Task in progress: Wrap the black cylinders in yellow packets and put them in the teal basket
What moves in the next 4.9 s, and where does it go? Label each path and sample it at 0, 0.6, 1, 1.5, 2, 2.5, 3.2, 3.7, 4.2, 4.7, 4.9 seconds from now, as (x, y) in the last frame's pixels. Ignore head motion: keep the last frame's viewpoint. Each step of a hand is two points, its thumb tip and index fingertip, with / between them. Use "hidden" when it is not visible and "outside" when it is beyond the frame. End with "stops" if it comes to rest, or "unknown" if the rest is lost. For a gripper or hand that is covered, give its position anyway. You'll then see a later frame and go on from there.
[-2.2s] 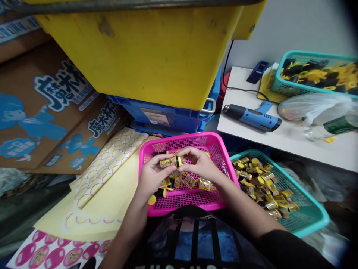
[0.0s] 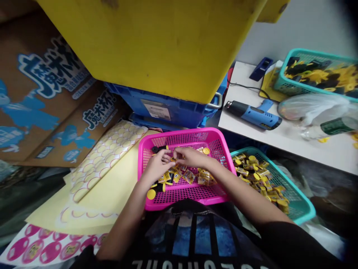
black cylinder with yellow cap: hidden (151, 168) (151, 168) (154, 170) (185, 151) (214, 150) (230, 158) (230, 160) (211, 157) (189, 158) (186, 159)
yellow printed packet sleeve: (173, 158) (157, 148) (145, 152) (148, 153) (158, 153) (184, 154) (212, 157) (212, 159) (200, 159) (182, 161) (180, 162)
left hand: (174, 162)/(172, 154) (156, 147)/(153, 145) (140, 150)/(140, 149) (143, 152)/(143, 152) (152, 151)/(151, 150) (181, 150)/(178, 149) (217, 162)/(210, 150) (222, 166)/(211, 154) (199, 162)/(193, 152) (179, 160)/(176, 154) (178, 161)/(175, 155)
right hand: (177, 162)/(175, 160) (165, 149)/(164, 160) (153, 169)/(155, 167) (159, 177)/(152, 170) (182, 152)/(179, 147) (207, 154)/(204, 145) (232, 169)/(211, 136) (232, 159)/(207, 148) (210, 162)/(203, 148) (195, 161)/(191, 153) (191, 162)/(188, 153)

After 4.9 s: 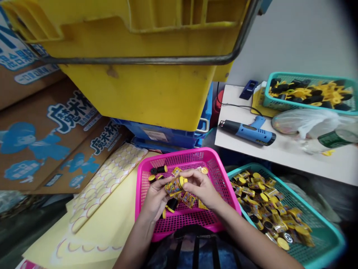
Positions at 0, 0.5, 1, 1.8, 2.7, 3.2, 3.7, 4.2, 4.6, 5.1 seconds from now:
black cylinder with yellow cap: (176, 185) (170, 181) (172, 189) (219, 188) hidden hidden hidden hidden hidden hidden
yellow printed packet sleeve: (173, 186) (167, 183) (168, 190) (214, 189) hidden hidden hidden hidden hidden hidden
black cylinder with yellow cap: hidden hidden hidden hidden (161, 181) (161, 180) (161, 179) (161, 179) (169, 171) (173, 178)
yellow printed packet sleeve: hidden hidden hidden hidden hidden (174, 176) (161, 178) (146, 179) (155, 182) (162, 183)
left hand: (170, 185)/(169, 178) (165, 184)/(164, 177) (176, 193)/(172, 182) (196, 188)/(191, 170) (172, 207)/(171, 194) (174, 181)/(172, 171) (160, 177)/(155, 166) (145, 180)/(144, 174) (152, 183)/(154, 176) (159, 185)/(160, 178)
right hand: (182, 186)/(180, 176) (176, 181)/(179, 174) (178, 188)/(174, 182) (225, 200)/(222, 181) (186, 182)/(184, 179) (185, 179)/(183, 180) (162, 171)/(167, 178) (159, 184)/(158, 177) (169, 170)/(170, 165) (171, 173)/(174, 177)

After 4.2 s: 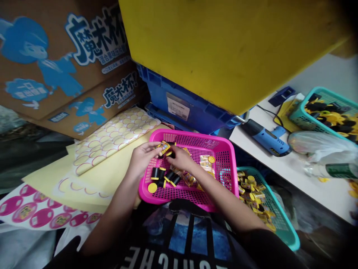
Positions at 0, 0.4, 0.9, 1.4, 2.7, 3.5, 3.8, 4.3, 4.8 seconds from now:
black cylinder with yellow cap: (171, 153) (192, 148) (193, 156) (186, 159) hidden hidden hidden hidden hidden
yellow printed packet sleeve: (163, 148) (174, 154) (182, 157) (181, 159) hidden hidden hidden hidden hidden
yellow printed packet sleeve: hidden hidden hidden hidden hidden (182, 161) (178, 160) (185, 156) (191, 158)
left hand: (163, 148)/(162, 143) (172, 154)/(172, 148) (181, 158)/(180, 152) (190, 165)/(188, 154) (186, 163)/(186, 158) (178, 161)/(177, 165) (179, 161)/(177, 166) (187, 161)/(182, 152) (189, 158)/(187, 147)
right hand: (168, 158)/(168, 151) (198, 147)/(195, 143) (197, 150)/(195, 156) (193, 159)/(190, 154) (287, 201)/(289, 200) (187, 161)/(185, 161) (192, 159)/(189, 158) (202, 158)/(196, 156) (190, 161)/(194, 166)

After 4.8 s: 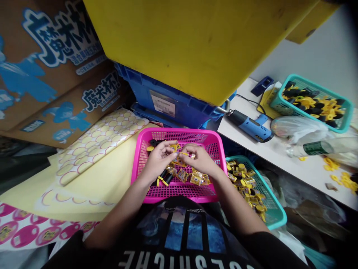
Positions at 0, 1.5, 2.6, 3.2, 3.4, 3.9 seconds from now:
black cylinder with yellow cap: (161, 142) (174, 142) (175, 155) (184, 158) (190, 158) hidden
yellow printed packet sleeve: (179, 153) (157, 146) (173, 156) (183, 159) (190, 158) hidden
left hand: (177, 154)/(175, 143) (152, 145)/(153, 143) (182, 159)/(178, 150) (192, 161)/(188, 153) (197, 160)/(190, 146) (171, 158)/(170, 153)
right hand: (178, 156)/(183, 161) (178, 141)/(176, 136) (185, 151)/(171, 148) (198, 148)/(177, 150) (203, 165)/(193, 150) (250, 167)/(247, 162)

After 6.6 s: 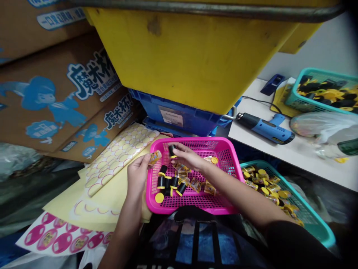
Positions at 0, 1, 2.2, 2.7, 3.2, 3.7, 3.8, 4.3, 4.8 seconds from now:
pink plastic basket: (194, 176) (194, 176) hidden hidden (205, 173) stops
black cylinder with yellow cap: (172, 152) (202, 164) (351, 203) (313, 183) (203, 174) (192, 176) (191, 177) (283, 188) hidden
yellow printed packet sleeve: (155, 157) (201, 164) (350, 205) (313, 185) (216, 182) (241, 183) (246, 183) (274, 184) hidden
left hand: (152, 155)/(155, 155) (210, 167)/(203, 158) unknown
right hand: (171, 153)/(167, 147) (218, 161)/(207, 156) (356, 199)/(348, 194) (325, 182)/(320, 186) (210, 183)/(215, 177) (197, 175)/(197, 171) (196, 177)/(196, 173) (272, 188)/(273, 178) (187, 166)/(189, 161)

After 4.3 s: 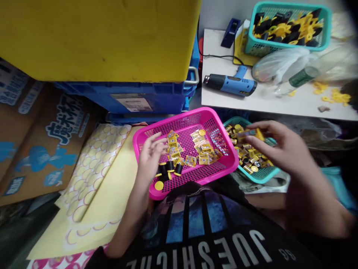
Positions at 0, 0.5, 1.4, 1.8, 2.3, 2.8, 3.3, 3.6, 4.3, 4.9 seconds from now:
black cylinder with yellow cap: hidden hidden (167, 169) (169, 168) (178, 147) (179, 149) (182, 152) (187, 150) (190, 149) hidden
yellow printed packet sleeve: hidden hidden (167, 154) (153, 152) (161, 157) (172, 154) (176, 155) (182, 152) (186, 150) hidden
left hand: (162, 143)/(161, 135) (170, 170)/(172, 162) (164, 156)/(157, 148) (151, 152)/(147, 148) (154, 156)/(155, 153) (168, 152)/(166, 149) (184, 155)/(179, 148) (194, 154)/(186, 146) (190, 149)/(184, 145) (157, 151)/(153, 144)
right hand: (244, 140)/(244, 131) (170, 149)/(171, 143) (166, 155)/(169, 156) (164, 163)/(164, 161) (180, 150)/(178, 142) (179, 154)/(179, 145) (189, 147)/(179, 148) (193, 146)/(185, 145) (197, 160)/(188, 143) (262, 138)/(259, 134)

